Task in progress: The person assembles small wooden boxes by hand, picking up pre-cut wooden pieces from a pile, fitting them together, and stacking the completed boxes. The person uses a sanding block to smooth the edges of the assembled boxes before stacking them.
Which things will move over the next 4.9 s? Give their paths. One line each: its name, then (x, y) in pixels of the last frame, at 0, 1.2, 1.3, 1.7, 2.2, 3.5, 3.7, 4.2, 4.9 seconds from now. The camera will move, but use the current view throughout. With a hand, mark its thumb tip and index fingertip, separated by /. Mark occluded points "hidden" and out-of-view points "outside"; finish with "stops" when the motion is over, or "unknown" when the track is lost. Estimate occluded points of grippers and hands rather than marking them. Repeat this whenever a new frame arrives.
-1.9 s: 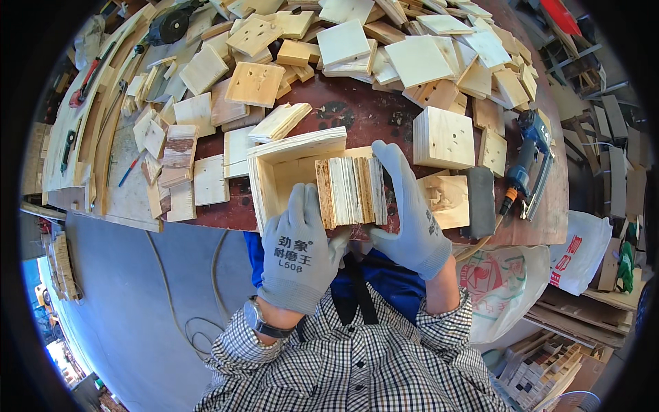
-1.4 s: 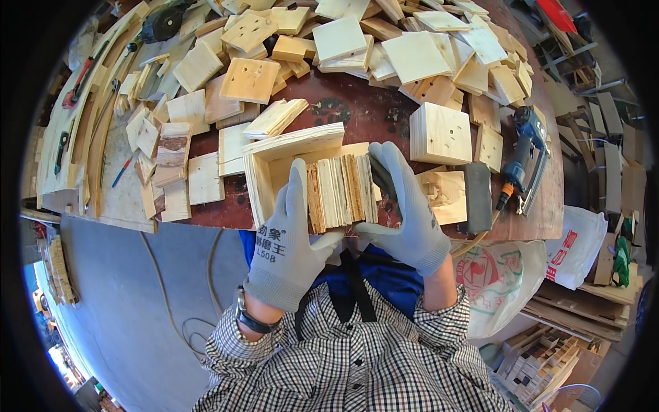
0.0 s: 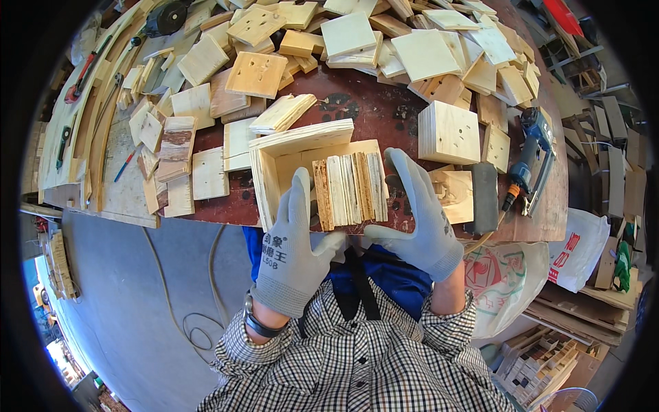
stack of mixed plywood squares: (350, 190) (357, 191) (359, 191) (358, 191) (364, 195) (354, 195) (357, 194) (355, 194) (352, 237)
left hand: (342, 237)/(299, 170) (353, 238)/(314, 162) (352, 232)/(314, 160) (356, 231)/(318, 158) (380, 231)/(329, 159) (373, 229)/(313, 156) (376, 232)/(308, 155) (367, 242)/(308, 165) (326, 267)/(336, 205)
right hand: (365, 234)/(394, 152) (366, 236)/(390, 159) (367, 237)/(390, 161) (368, 233)/(389, 158) (374, 230)/(387, 161) (406, 201)/(437, 152) (354, 237)/(415, 165) (340, 236)/(395, 161) (423, 152)/(477, 122)

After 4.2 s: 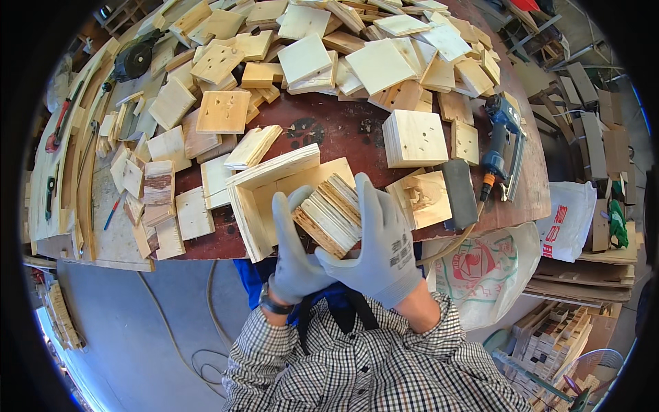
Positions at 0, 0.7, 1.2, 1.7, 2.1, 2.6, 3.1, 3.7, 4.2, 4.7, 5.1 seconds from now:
stack of mixed plywood squares: (332, 214) (335, 255) (315, 262) (321, 281) (320, 307) (321, 308) (321, 315) (324, 320) (325, 321) (318, 319) (319, 316)
pale nailed plywood block: (415, 139) (413, 136) (417, 213) (405, 244) (418, 272) (420, 274) (423, 289) (430, 295) (431, 296) (431, 291) (426, 289)
left hand: (352, 258)/(283, 194) (314, 288)/(316, 227) (269, 280)/(302, 229) (338, 311)/(312, 262) (329, 304)/(292, 260) (335, 294)/(319, 258) (324, 315)/(292, 271) (323, 320)/(296, 287) (318, 319)/(295, 288) (322, 316)/(286, 281) (319, 315)/(284, 278)
right hand: (324, 256)/(364, 177) (393, 161)/(441, 122) (426, 242)/(446, 179) (376, 290)/(411, 246) (390, 293)/(408, 254) (408, 308)/(429, 278) (425, 308)/(450, 286) (435, 305)/(454, 292) (436, 311)/(448, 302) (440, 283)/(444, 281) (441, 279)/(444, 276)

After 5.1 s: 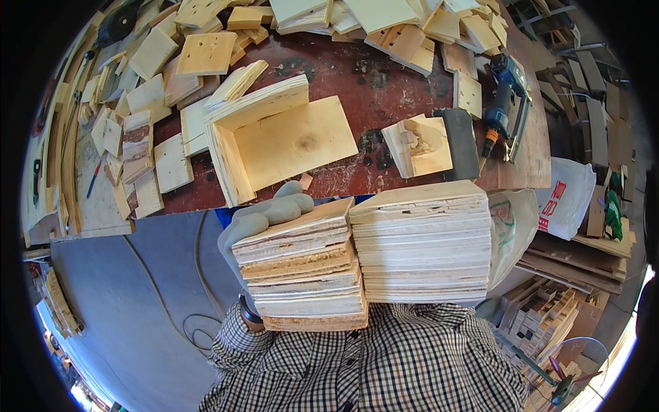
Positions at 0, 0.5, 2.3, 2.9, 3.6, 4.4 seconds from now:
stack of mixed plywood squares: (302, 268) (298, 261) (323, 253) (313, 234) (325, 197) (334, 205)
pale nailed plywood block: (421, 245) (415, 233) (394, 80) (407, 90) stops
left hand: (303, 267)/(261, 221) (297, 251)/(267, 210) (339, 266)/(284, 211) (350, 274)/(280, 190) (357, 226)/(255, 192) (332, 255)/(285, 178)
right hand: (438, 235)/(441, 233) (412, 249)/(453, 217) (377, 93)/(420, 62) (399, 113)/(442, 77) (305, 284)/(369, 154) (332, 235)/(354, 153)

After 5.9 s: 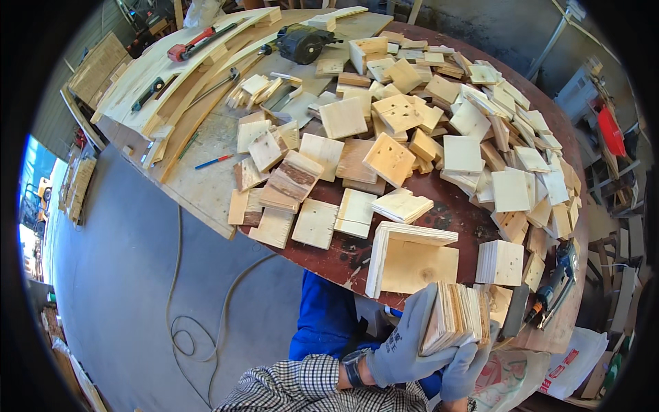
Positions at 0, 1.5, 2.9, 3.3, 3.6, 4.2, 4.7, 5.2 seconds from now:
stack of mixed plywood squares: (454, 317) (420, 284) (420, 283) (424, 278) (423, 274) (426, 265) (409, 253) (407, 255)
pale square wooden piece: (462, 153) (462, 153) (458, 147) (455, 150) (452, 127) (400, 270) (363, 260) (410, 290)
pinkish-brown plywood square: hidden (417, 292) (416, 291) (420, 283) (418, 279) (424, 266) (405, 253) (428, 246)
three-sided plywood corner jig: (409, 259) (414, 246) (412, 237) stops
left hand: (454, 355)/(432, 288) (387, 246)/(382, 205) (446, 186)/(449, 134) (451, 158)/(456, 135) (440, 110)/(440, 108) (375, 270)/(367, 237) (341, 267)/(330, 248) (386, 307)/(366, 278)
right hand: (472, 340)/(475, 315) (422, 296)/(437, 261) (426, 294)/(437, 261) (429, 288)/(439, 257) (435, 275)/(433, 257) (437, 262)/(422, 252) (418, 258)/(441, 252) (389, 337)/(436, 279)

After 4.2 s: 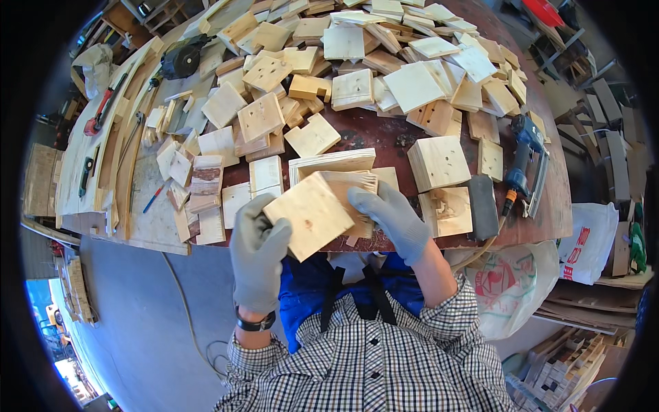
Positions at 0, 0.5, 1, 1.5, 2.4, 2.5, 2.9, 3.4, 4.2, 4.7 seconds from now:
stack of mixed plywood squares: (350, 198) (334, 194) (323, 197) (323, 197) (323, 197) (323, 197) (323, 197) (326, 194) (316, 195) (317, 198)
pale square wooden piece: (309, 215) (284, 220) (324, 231) (387, 195) (345, 196) (345, 196) (327, 192) (318, 190) (308, 190) (318, 197)
pinkish-brown plywood square: (349, 200) (331, 195) (324, 180) (335, 193) (236, 208) stops
left hand: (285, 225)/(272, 199) (265, 236)/(254, 223) (311, 256)/(284, 236) (359, 230)/(327, 175) (257, 221)/(227, 195) (258, 221)/(232, 195) (337, 230)/(309, 175) (329, 224)/(306, 177) (311, 225)/(289, 179) (310, 232)/(303, 204)
right hand: (351, 192)/(345, 187) (341, 195)/(371, 179) (330, 285)/(344, 210) (387, 231)/(409, 176) (351, 236)/(383, 172) (351, 242)/(393, 182) (338, 235)/(363, 178) (332, 229)/(355, 182) (320, 233)/(340, 181) (329, 237)/(353, 182)

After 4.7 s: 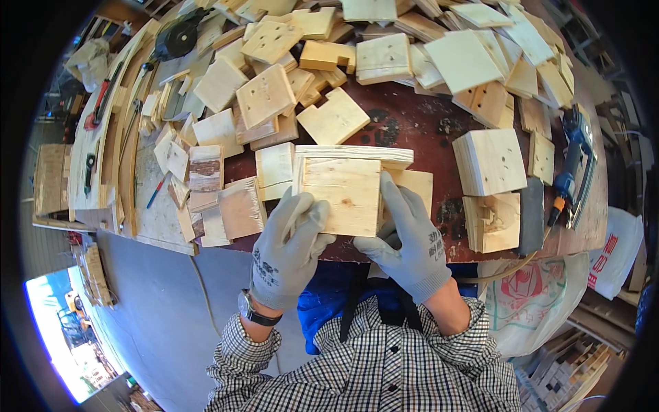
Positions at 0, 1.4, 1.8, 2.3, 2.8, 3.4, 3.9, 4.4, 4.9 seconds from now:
pale square wooden piece: (341, 197) (360, 205) (349, 195) (333, 182) (319, 181) (283, 170) (309, 174) (342, 190) (338, 181)
orange-brown plywood square: hidden (332, 200) hidden hidden hidden (328, 182) (362, 176) (413, 186) (416, 170)
left hand: (332, 238)/(322, 207) (341, 227)/(288, 176) (334, 229)/(296, 178) (333, 221)/(318, 185) (320, 221)/(299, 181) (279, 218)/(270, 187) (305, 216)/(293, 181) (332, 229)/(327, 195) (326, 222)/(282, 172)
right hand: (355, 247)/(385, 178) (387, 247)/(387, 242) (359, 239)/(343, 221) (401, 207)/(396, 169) (379, 216)/(376, 173) (331, 227)/(364, 167) (394, 202)/(395, 171) (425, 214)/(445, 186) (353, 227)/(378, 177)

